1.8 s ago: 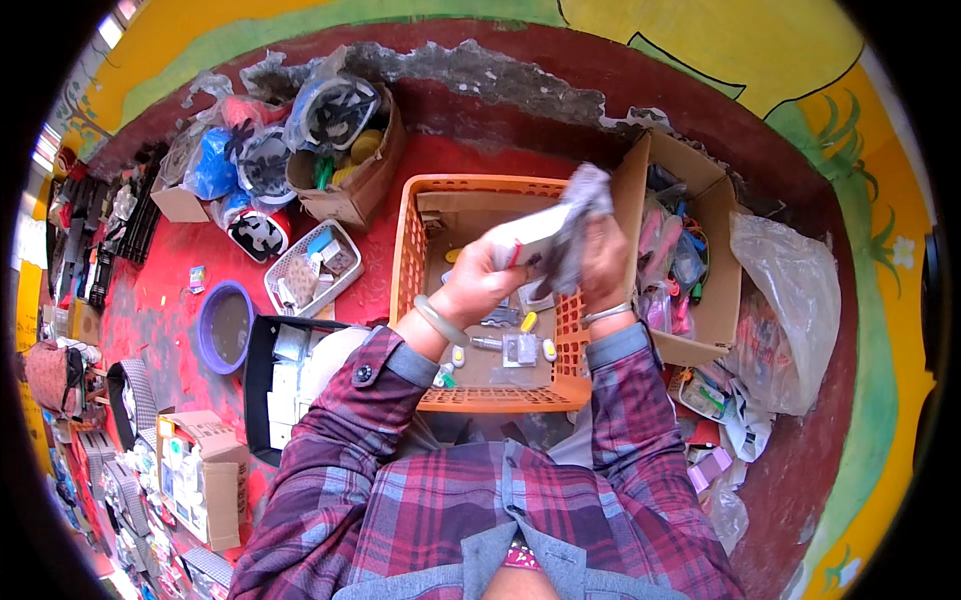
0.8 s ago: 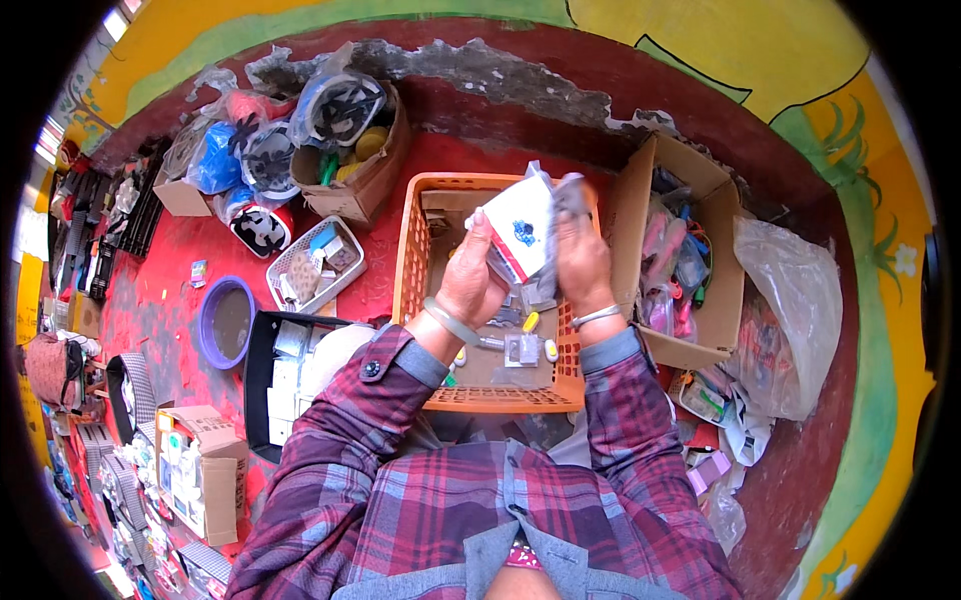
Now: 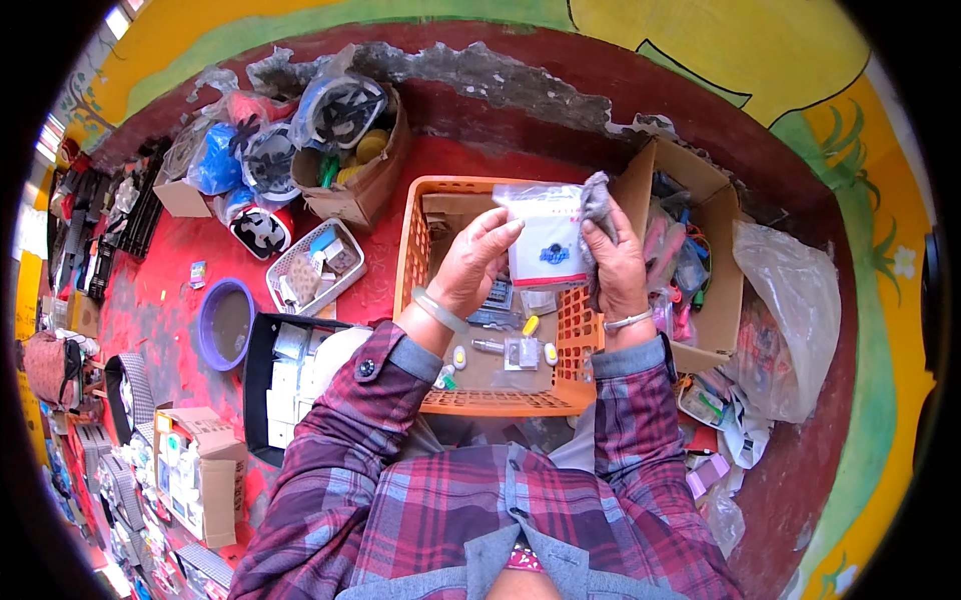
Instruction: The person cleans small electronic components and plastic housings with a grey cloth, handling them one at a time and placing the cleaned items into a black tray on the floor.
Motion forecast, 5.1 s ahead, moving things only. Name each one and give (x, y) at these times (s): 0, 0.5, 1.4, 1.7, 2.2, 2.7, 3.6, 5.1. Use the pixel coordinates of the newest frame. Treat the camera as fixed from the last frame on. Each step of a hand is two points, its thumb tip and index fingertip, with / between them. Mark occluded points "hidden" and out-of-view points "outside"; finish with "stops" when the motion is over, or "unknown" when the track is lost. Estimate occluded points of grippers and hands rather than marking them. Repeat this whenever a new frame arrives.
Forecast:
white square plastic housing in a clear bag: (545, 237) (506, 241) (465, 206) (491, 217) (484, 218) (494, 224) (474, 204) (513, 218)
grey cloth: (596, 217) (552, 217) (531, 263) (539, 205) (519, 217) (533, 230) (554, 238) (560, 256)
left hand: (515, 224)/(530, 208) (490, 212)/(504, 194) (431, 185)/(441, 175) (471, 202)/(490, 194) (472, 204)/(501, 192) (482, 214)/(500, 205) (420, 189)/(450, 173) (498, 218)/(505, 197)
right hand: (586, 221)/(588, 190) (538, 244)/(549, 201) (545, 252)/(540, 220) (509, 273)/(509, 231) (493, 269)/(492, 227) (494, 273)/(494, 231) (608, 219)/(574, 201) (581, 227)/(581, 207)

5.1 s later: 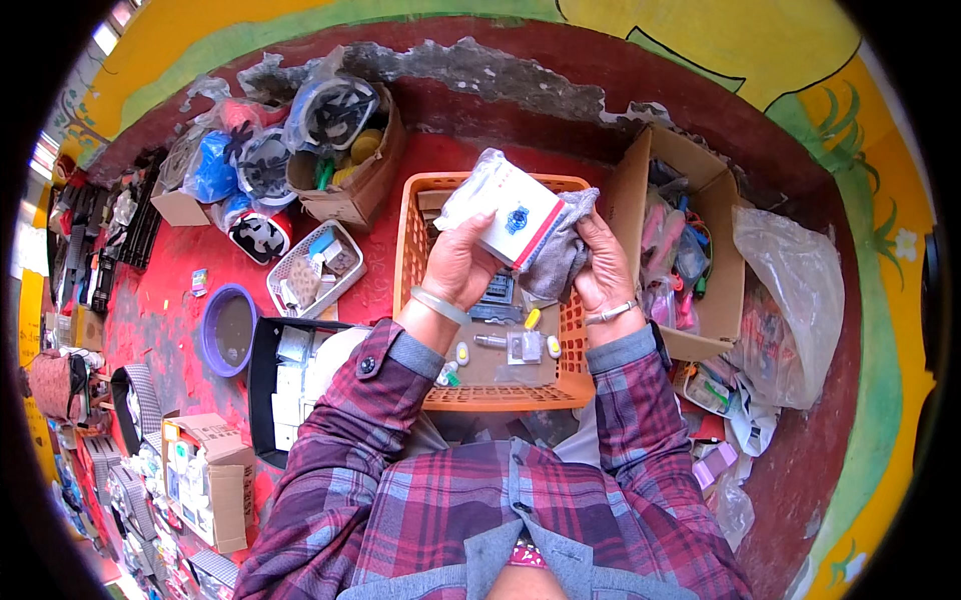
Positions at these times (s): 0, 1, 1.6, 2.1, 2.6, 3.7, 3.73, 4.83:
white square plastic housing in a clear bag: (508, 211) (510, 214) (502, 217) (474, 206) (509, 243) (521, 251) (523, 251) (525, 231)
grey cloth: (557, 247) (560, 247) (556, 287) (568, 264) (560, 264) (576, 264) (577, 264) (576, 256)
left hand: (492, 212)/(499, 191) (473, 207)/(492, 181) (490, 229)/(496, 186) (450, 197)/(449, 179) (508, 231)/(510, 213) (513, 242)/(527, 223) (513, 243)/(527, 223) (504, 236)/(517, 205)
right hand: (577, 218)/(576, 198) (571, 223)/(567, 208) (572, 242)/(550, 223) (600, 228)/(581, 208) (559, 234)/(548, 209) (581, 221)/(568, 208) stops

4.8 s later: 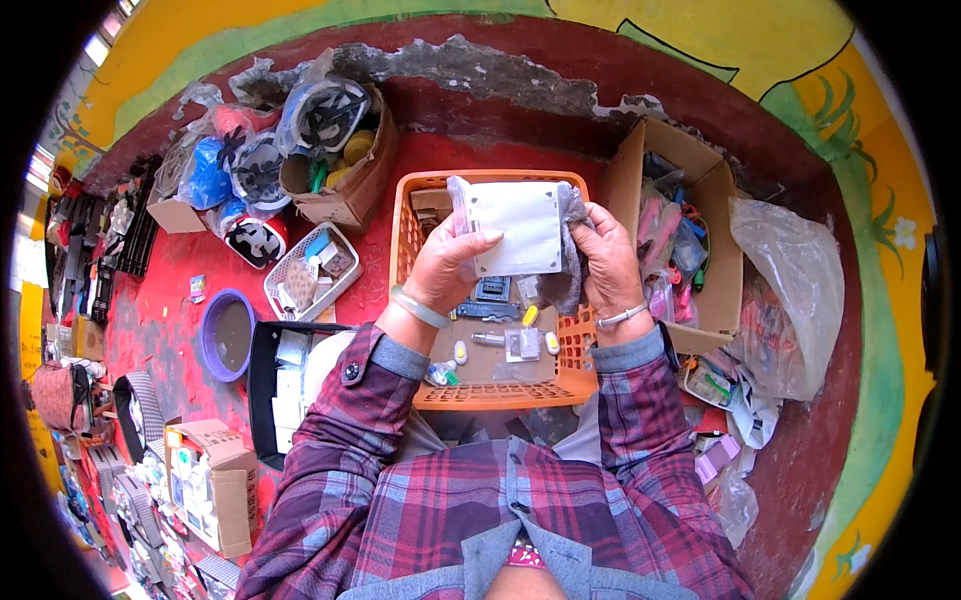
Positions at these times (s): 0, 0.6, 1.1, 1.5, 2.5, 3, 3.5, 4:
white square plastic housing in a clear bag: (515, 228) (511, 233) (526, 244) (474, 195) (494, 209) (453, 185) (483, 220) (528, 252)
grey cloth: (568, 252) (583, 234) (584, 250) (580, 250) (549, 264) (597, 252) (508, 213) (559, 205)
left hand: (494, 235)/(507, 203) (488, 236)/(508, 210) (503, 244)/(519, 223) (442, 208)/(455, 177) (472, 219)/(478, 184) (432, 199)/(435, 174) (497, 233)/(512, 205) (527, 282)/(540, 236)
right hand: (570, 217)/(562, 209) (610, 197)/(586, 190) (592, 207)/(583, 200) (620, 200)/(593, 195) (557, 222)/(552, 213) (627, 200)/(620, 197) (497, 259)/(496, 218) (568, 201)/(570, 191)

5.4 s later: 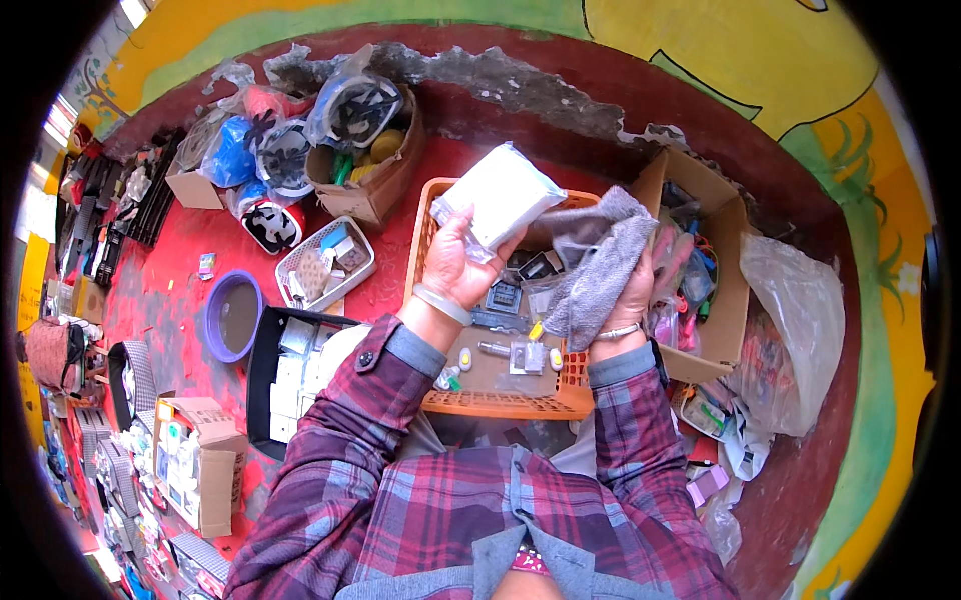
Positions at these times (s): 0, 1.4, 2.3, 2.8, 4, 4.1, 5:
white square plastic housing in a clear bag: (500, 199) (552, 266) (533, 231) (545, 250) (554, 261) (551, 260) (542, 287)
grey cloth: (598, 262) (560, 241) (639, 226) (609, 234) (609, 251) (612, 263) (562, 273)
left hand: (467, 198)/(484, 186) (548, 286)/(565, 252) (512, 229)/(525, 206) (529, 244)/(544, 230) (543, 255)/(553, 242) (538, 253)/(547, 237) (543, 301)/(547, 280)
right hand: (647, 226)/(612, 204) (575, 264)/(560, 236) (697, 225)/(673, 197) (650, 223)/(621, 199) (612, 232)/(609, 221) (636, 232)/(633, 221) (553, 271)/(551, 258)

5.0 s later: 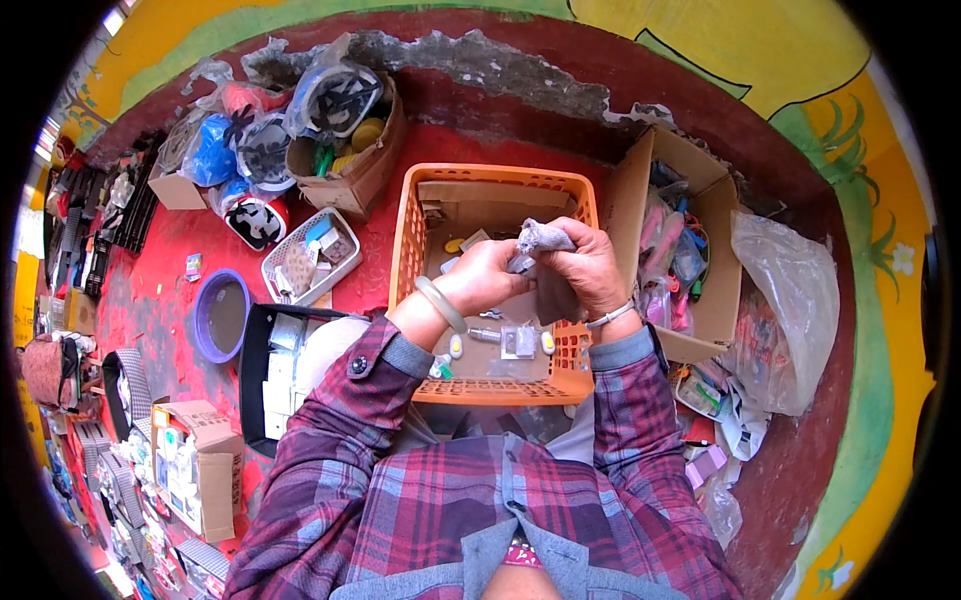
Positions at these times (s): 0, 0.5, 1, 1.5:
white square plastic housing in a clear bag: (529, 270) (528, 275) (523, 289) (527, 297)
grey cloth: (548, 255) (553, 272) (603, 230) (546, 218)
right hand: (539, 253)/(536, 240) (545, 232)/(542, 226) (650, 194)/(621, 182) (543, 229)/(552, 221)

